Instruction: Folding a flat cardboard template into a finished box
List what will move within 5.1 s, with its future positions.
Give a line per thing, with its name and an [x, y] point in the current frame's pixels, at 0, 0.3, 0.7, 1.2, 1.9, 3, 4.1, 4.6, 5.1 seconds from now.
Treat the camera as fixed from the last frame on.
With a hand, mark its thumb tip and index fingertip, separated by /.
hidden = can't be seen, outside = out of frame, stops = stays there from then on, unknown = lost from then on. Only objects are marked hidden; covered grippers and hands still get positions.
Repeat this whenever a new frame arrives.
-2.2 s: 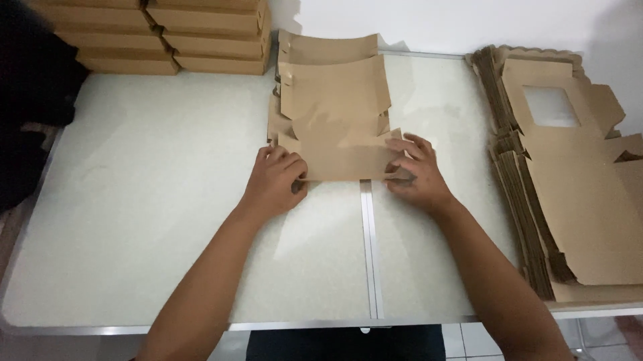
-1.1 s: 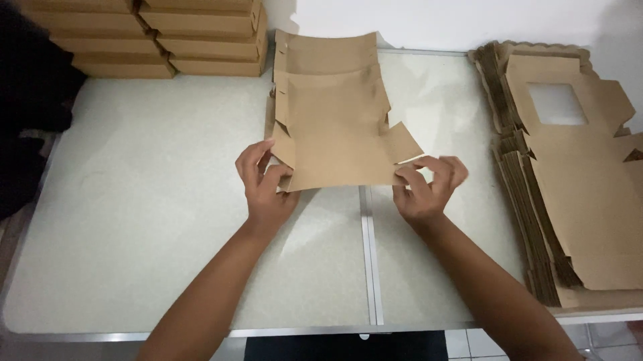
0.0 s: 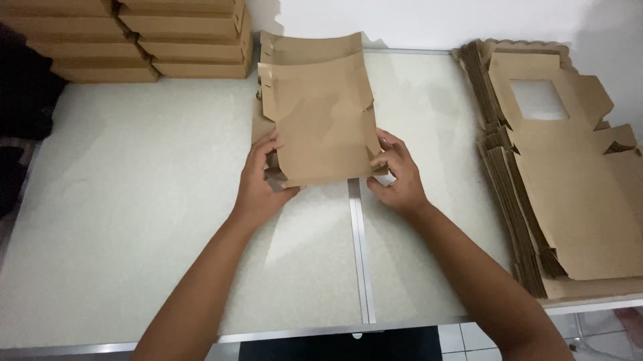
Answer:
brown cardboard box template: [323, 122] [320, 120] [324, 119] [321, 123] [319, 127] [324, 139] [335, 134] [339, 144] [349, 140]
left hand: [302, 184]/[282, 142] [300, 178]/[252, 121] [300, 183]/[280, 130] [301, 182]/[275, 152] [307, 181]/[281, 139] [300, 159]/[293, 145] [323, 187]/[261, 126] [316, 196]/[316, 194] [305, 187]/[308, 185]
right hand: [370, 178]/[375, 166] [378, 169]/[398, 167] [390, 164]/[407, 167] [375, 178]/[384, 155] [367, 187]/[370, 156] [362, 159]/[368, 135] [375, 185]/[364, 185] [352, 193]/[347, 194] [362, 169]/[385, 137]

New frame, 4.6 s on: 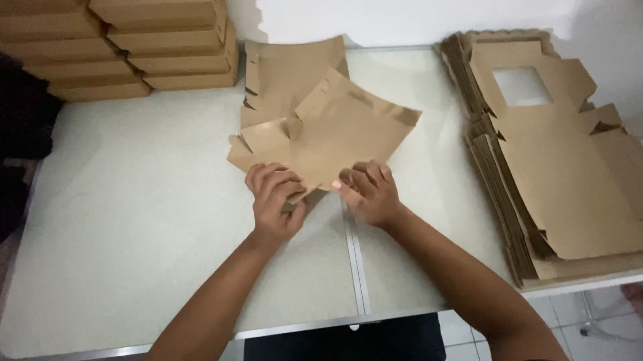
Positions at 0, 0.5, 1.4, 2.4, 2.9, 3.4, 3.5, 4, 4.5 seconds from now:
brown cardboard box template: [323, 140] [333, 135] [329, 128] [339, 147] [330, 145] [329, 144] [329, 142] [321, 139] [333, 139]
left hand: [305, 192]/[305, 190] [293, 183]/[296, 182] [318, 192]/[313, 193] [318, 191]/[320, 186] [314, 184]/[314, 180] [315, 187]/[319, 187] [314, 186]/[318, 186] [313, 184]/[314, 185] [311, 178]/[315, 183]
right hand: [340, 187]/[335, 188] [348, 163]/[367, 130] [346, 160]/[358, 150] [344, 184]/[349, 184] [333, 188]/[334, 190] [332, 192]/[338, 191] [332, 192]/[338, 191] [328, 184]/[334, 182] [326, 185]/[337, 174]

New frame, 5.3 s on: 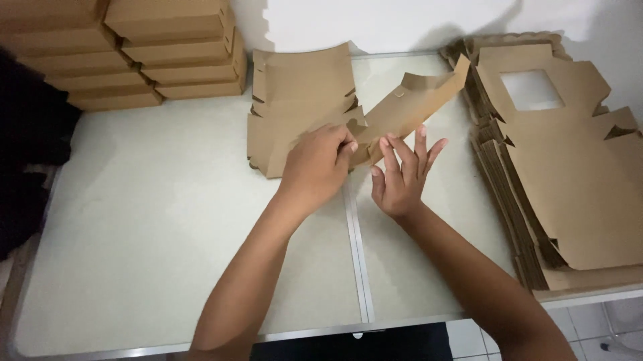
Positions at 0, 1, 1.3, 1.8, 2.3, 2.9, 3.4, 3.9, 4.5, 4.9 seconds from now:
brown cardboard box template: [368, 135] [333, 169] [336, 171] [333, 173] [328, 168] [321, 170] [339, 153] [362, 135] [355, 154] [356, 152]
left hand: [349, 143]/[351, 154] [315, 150]/[312, 173] [317, 149]/[318, 171] [322, 149]/[326, 168] [315, 138]/[323, 150] [311, 139]/[321, 153] [309, 128]/[318, 121] [330, 133]/[316, 82] [313, 147]/[321, 109] [319, 168]/[332, 120]
right hand: [372, 169]/[382, 139] [346, 182]/[340, 160] [350, 185]/[341, 168] [351, 189]/[338, 172] [357, 175]/[333, 136] [344, 174]/[318, 142] [358, 174]/[351, 128] [395, 153]/[404, 100] [354, 182]/[370, 99] [355, 172]/[359, 113]

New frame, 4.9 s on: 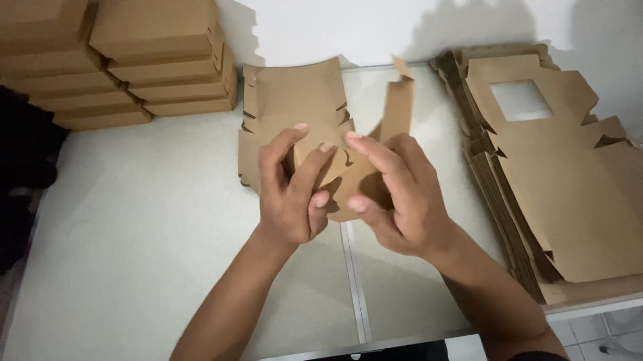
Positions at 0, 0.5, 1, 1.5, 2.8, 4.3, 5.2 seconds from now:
brown cardboard box template: [353, 178] [364, 193] [369, 195] [374, 197] [363, 184] [348, 170] [366, 153]
left hand: [315, 197]/[327, 145] [315, 215]/[334, 174] [338, 229]/[348, 177] [353, 208]/[354, 174] [352, 198]/[349, 144] [360, 207]/[353, 150] [313, 196]/[299, 156]
right hand: [352, 201]/[355, 139] [388, 211]/[371, 172] [378, 193]/[359, 168] [376, 174]/[369, 186] [375, 171]/[368, 171] [330, 239]/[351, 137] [394, 178]/[423, 124]

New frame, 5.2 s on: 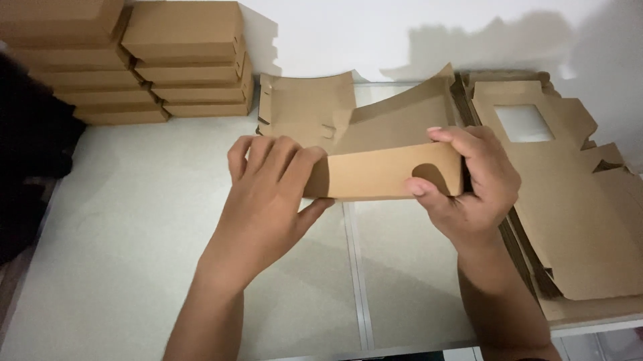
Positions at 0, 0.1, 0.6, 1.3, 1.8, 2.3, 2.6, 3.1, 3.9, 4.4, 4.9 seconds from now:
brown cardboard box template: [382, 160] [383, 161] [401, 149] [371, 172] [364, 199] [367, 196] [358, 197] [351, 199] [346, 209] stops
left hand: [328, 199]/[319, 159] [329, 204]/[319, 166] [341, 187]/[285, 104] [345, 192]/[340, 159] [350, 187]/[342, 189] [348, 175]/[347, 192] [340, 170]/[343, 185] [332, 165]/[335, 187] [334, 174]/[338, 202] stops
right hand: [408, 184]/[436, 136] [410, 181]/[435, 135] [493, 145]/[506, 112] [417, 139]/[419, 122] [394, 172]/[385, 164] [398, 161]/[400, 157] [372, 181]/[386, 137] [366, 185]/[373, 164] [364, 211]/[370, 196] [365, 218]/[370, 212] [364, 216]/[364, 209]

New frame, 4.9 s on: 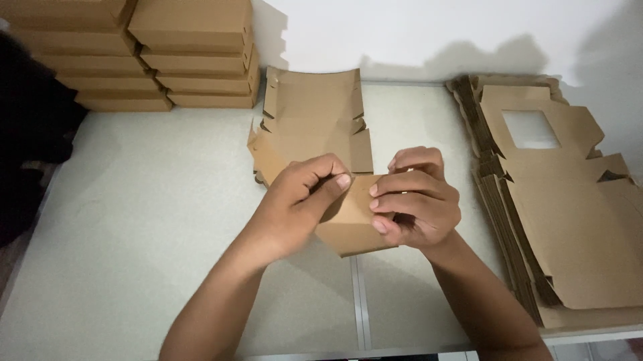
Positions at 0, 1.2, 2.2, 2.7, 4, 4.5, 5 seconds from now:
left hand: [343, 176]/[344, 205] [341, 176]/[345, 192] [342, 170]/[340, 192] [340, 168]/[340, 192] [349, 182]/[351, 196] [346, 177]/[348, 193] [335, 166]/[342, 185]
right hand: [370, 217]/[371, 209] [372, 217]/[344, 147] [366, 214]/[360, 189] [366, 202]/[362, 190] [361, 194]/[366, 155] [370, 191]/[373, 155] [368, 202]/[367, 171]

